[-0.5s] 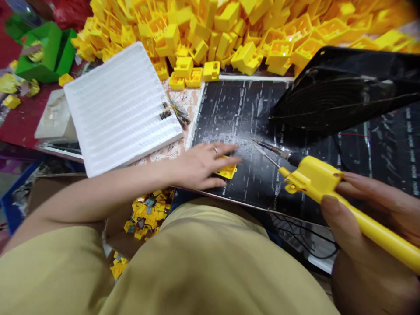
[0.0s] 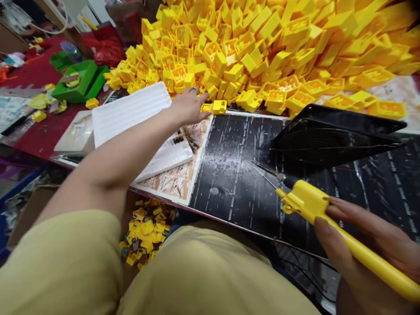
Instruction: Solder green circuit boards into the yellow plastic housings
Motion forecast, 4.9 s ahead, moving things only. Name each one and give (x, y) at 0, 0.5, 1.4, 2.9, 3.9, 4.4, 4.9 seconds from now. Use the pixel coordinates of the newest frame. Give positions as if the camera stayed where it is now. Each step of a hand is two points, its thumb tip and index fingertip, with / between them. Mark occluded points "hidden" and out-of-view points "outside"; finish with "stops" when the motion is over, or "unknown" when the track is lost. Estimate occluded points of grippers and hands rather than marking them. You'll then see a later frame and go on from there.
yellow soldering gun: hidden (330, 197) (267, 180) (260, 153) (262, 174) (286, 217) hidden
yellow plastic housing: hidden (239, 175) (209, 192) (218, 197) (218, 197) (218, 197) (221, 196)
yellow plastic housing: hidden (238, 192) (246, 202) (243, 202) stops
green circuit board with wires: hidden hidden hidden (167, 107) (225, 197) hidden hidden
left hand: (208, 115)/(206, 97) (239, 196)/(246, 178) (203, 198)/(214, 182) (167, 100)/(166, 105) (229, 184)/(228, 182) (206, 193)/(208, 194) (209, 196)/(208, 197)

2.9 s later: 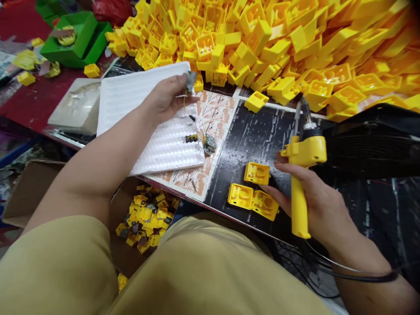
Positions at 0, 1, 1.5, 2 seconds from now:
yellow soldering gun: (304, 154) (314, 181) (348, 238) hidden
green circuit board with wires: (190, 83) (260, 201) hidden hidden
left hand: (193, 72)/(188, 80) (274, 189)/(264, 184) (225, 190)/(226, 191) (229, 194)/(226, 194)
right hand: (266, 186)/(275, 166) (260, 209)/(288, 196) (337, 264)/(366, 238) unknown

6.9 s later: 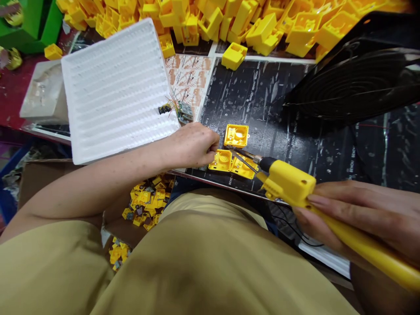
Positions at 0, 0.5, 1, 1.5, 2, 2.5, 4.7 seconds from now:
yellow soldering gun: (289, 184) (307, 165) (327, 145) (272, 135) (274, 131) (300, 119) (284, 193)
yellow plastic housing: (244, 166) (244, 166) (244, 166) (230, 161) (229, 158) (229, 158) (234, 158)
green circuit board with wires: hidden hidden hidden hidden (122, 11) (205, 100) hidden
green circuit board with wires: hidden hidden hidden hidden (89, 5) (205, 133) (205, 133)
left hand: (208, 151)/(207, 156) (207, 152)/(207, 156) (218, 168)/(227, 140) (185, 104)/(181, 98) outside (213, 119)/(214, 111) (218, 157)/(216, 159)

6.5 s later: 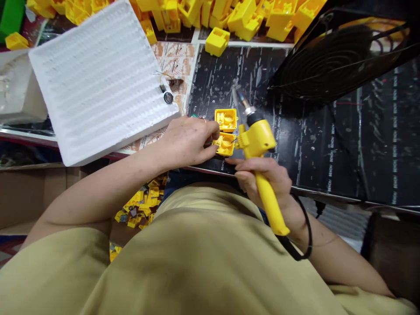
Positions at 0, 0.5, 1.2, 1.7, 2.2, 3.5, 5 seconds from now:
yellow soldering gun: (257, 142) (264, 149) (274, 161) (291, 158) (312, 99) (272, 41) (272, 160)
yellow plastic housing: (226, 120) (226, 120) (226, 120) (226, 120) (226, 120) (226, 120) (231, 133)
green circuit board with wires: (194, 116) hidden hidden hidden hidden (228, 89) hidden
left hand: (212, 145)/(210, 140) (208, 137)/(210, 137) (208, 137)/(208, 139) (207, 138)/(209, 140) (209, 126)/(208, 123) (209, 81)/(227, 81) (216, 134)/(213, 137)

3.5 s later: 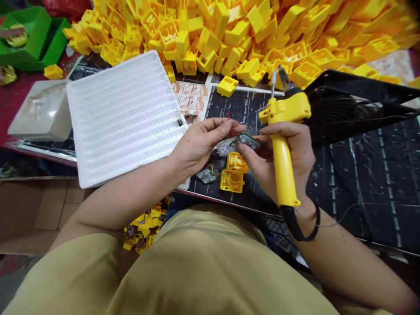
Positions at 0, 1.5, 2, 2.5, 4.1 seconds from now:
yellow soldering gun: (286, 112) (286, 202) (303, 200) hidden (295, 190)
yellow plastic housing: (238, 162) (244, 167) stops
left hand: (227, 125)/(242, 125) (228, 166)/(225, 167) (228, 165)/(225, 166) (229, 165)/(224, 165) (230, 158)/(229, 159)
right hand: (240, 147)/(260, 136) (293, 221)/(301, 220) (309, 220)/(323, 221) unknown

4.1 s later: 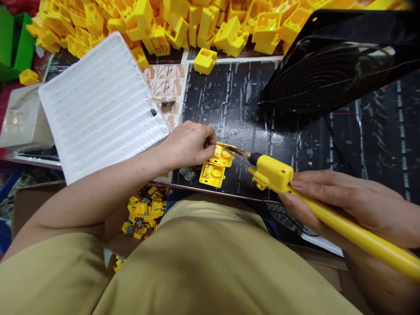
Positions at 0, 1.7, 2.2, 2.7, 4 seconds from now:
yellow soldering gun: (274, 175) hidden hidden (264, 139) (282, 137)
yellow plastic housing: (205, 61) (205, 61) (218, 84) (211, 167) (211, 167)
green circuit board with wires: (167, 107) hidden hidden hidden (231, 164)
left hand: (210, 146)/(211, 147) (205, 125)/(204, 114) (220, 84)/(226, 76) unknown

